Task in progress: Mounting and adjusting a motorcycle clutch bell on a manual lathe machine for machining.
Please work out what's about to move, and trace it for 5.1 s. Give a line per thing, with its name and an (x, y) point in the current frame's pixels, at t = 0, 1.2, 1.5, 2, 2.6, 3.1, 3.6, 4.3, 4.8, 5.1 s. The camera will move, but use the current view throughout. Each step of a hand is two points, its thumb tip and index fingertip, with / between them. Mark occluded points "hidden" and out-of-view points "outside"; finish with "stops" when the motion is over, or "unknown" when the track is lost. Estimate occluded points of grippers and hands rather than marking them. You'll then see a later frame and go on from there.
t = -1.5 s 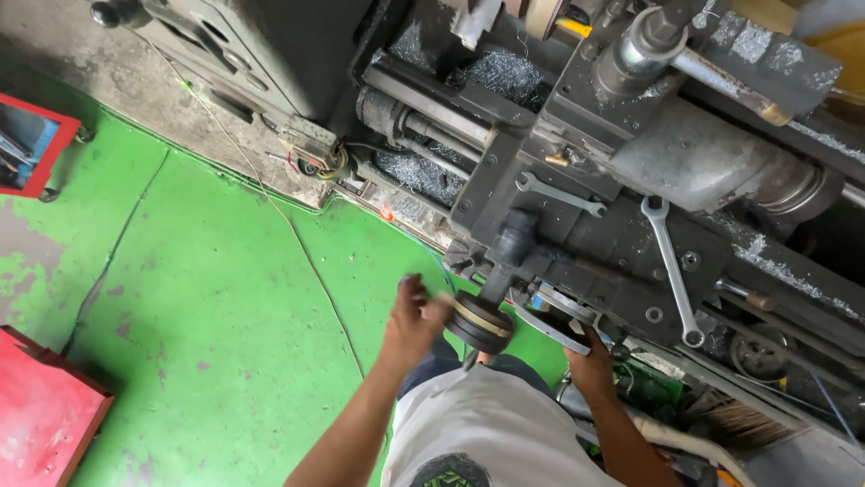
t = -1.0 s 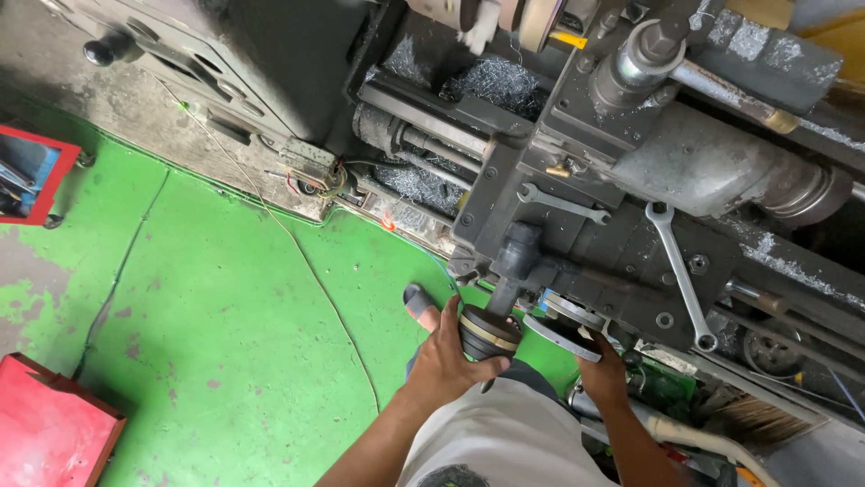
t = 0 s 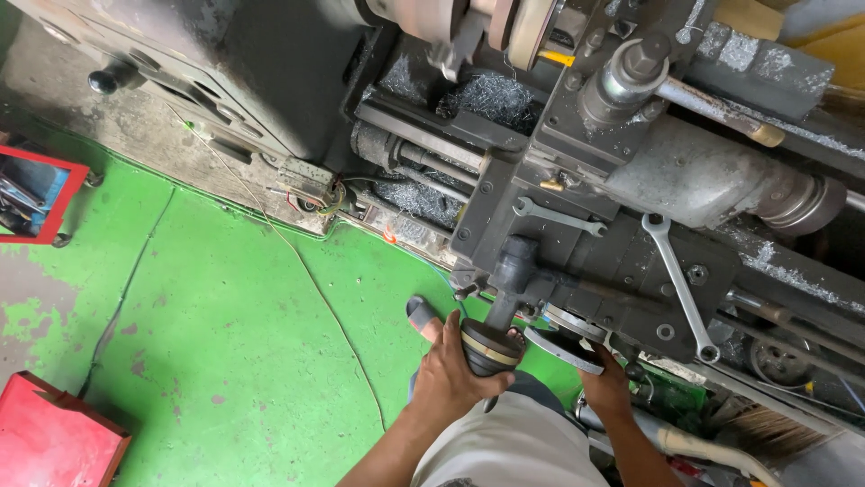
left hand: (511, 376)/(454, 310) (513, 373)/(454, 308) (513, 374)/(453, 309) (512, 375)/(453, 309) (512, 375)/(454, 308) (476, 356)/(480, 319) (473, 350)/(492, 327) (597, 387)/(536, 331) (594, 375)/(541, 335) (594, 376)/(540, 335)
right hand: (581, 357)/(583, 345) (581, 360)/(585, 343) (581, 358)/(585, 344) (581, 360)/(583, 345) (581, 359)/(585, 343) (581, 357)/(582, 345) (574, 364)/(593, 342) (573, 365)/(584, 341) (557, 355)/(565, 333) (565, 357)/(569, 335)

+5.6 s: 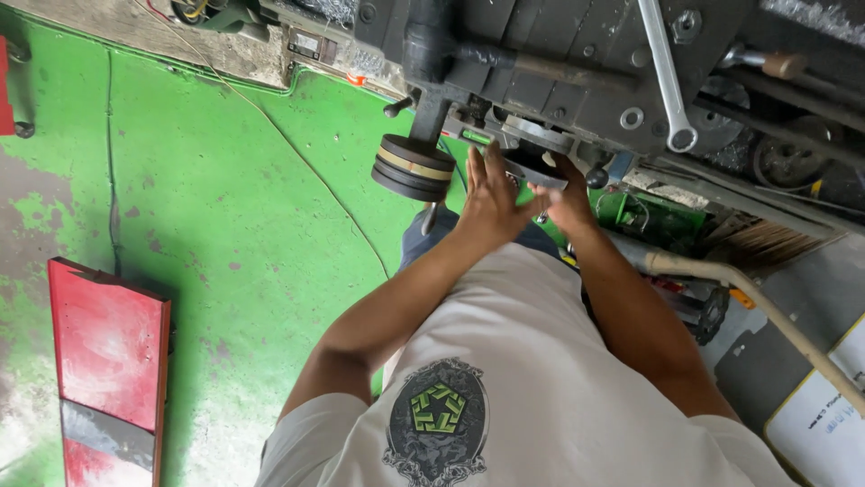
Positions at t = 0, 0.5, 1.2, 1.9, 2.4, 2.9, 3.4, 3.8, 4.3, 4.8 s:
left hand: (558, 200)/(499, 145) (451, 200)/(372, 131) (396, 159)/(344, 115) (433, 182)/(364, 114) (431, 181)/(368, 115) stops
right hand: (535, 177)/(543, 146) (528, 183)/(541, 166) (536, 180)/(538, 171) (541, 182)/(549, 166) (538, 180)/(548, 165) (537, 179)/(545, 163) stops

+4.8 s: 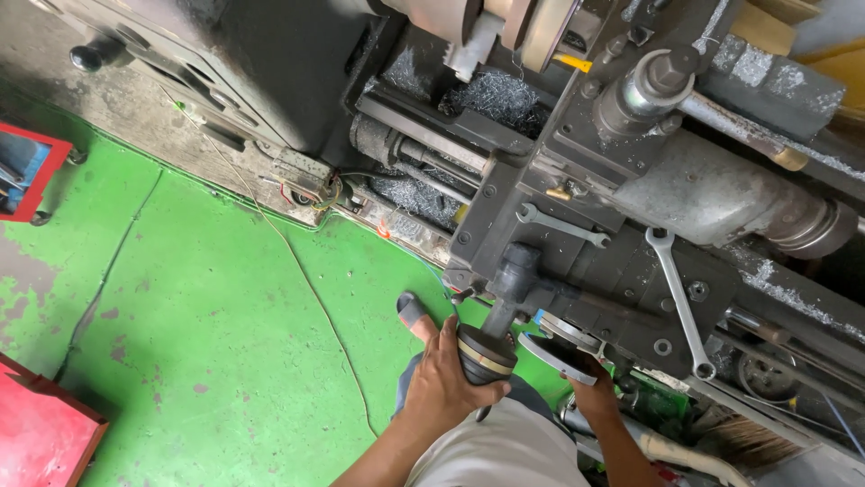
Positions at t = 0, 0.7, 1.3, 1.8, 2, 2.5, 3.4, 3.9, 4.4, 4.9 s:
left hand: (506, 385)/(452, 317) (505, 382)/(451, 313) (505, 384)/(451, 313) (504, 384)/(449, 314) (503, 382)/(450, 313) (502, 379)/(451, 310) (503, 380)/(453, 313) (502, 382)/(457, 315) (447, 352)/(496, 351) (451, 346)/(490, 342)

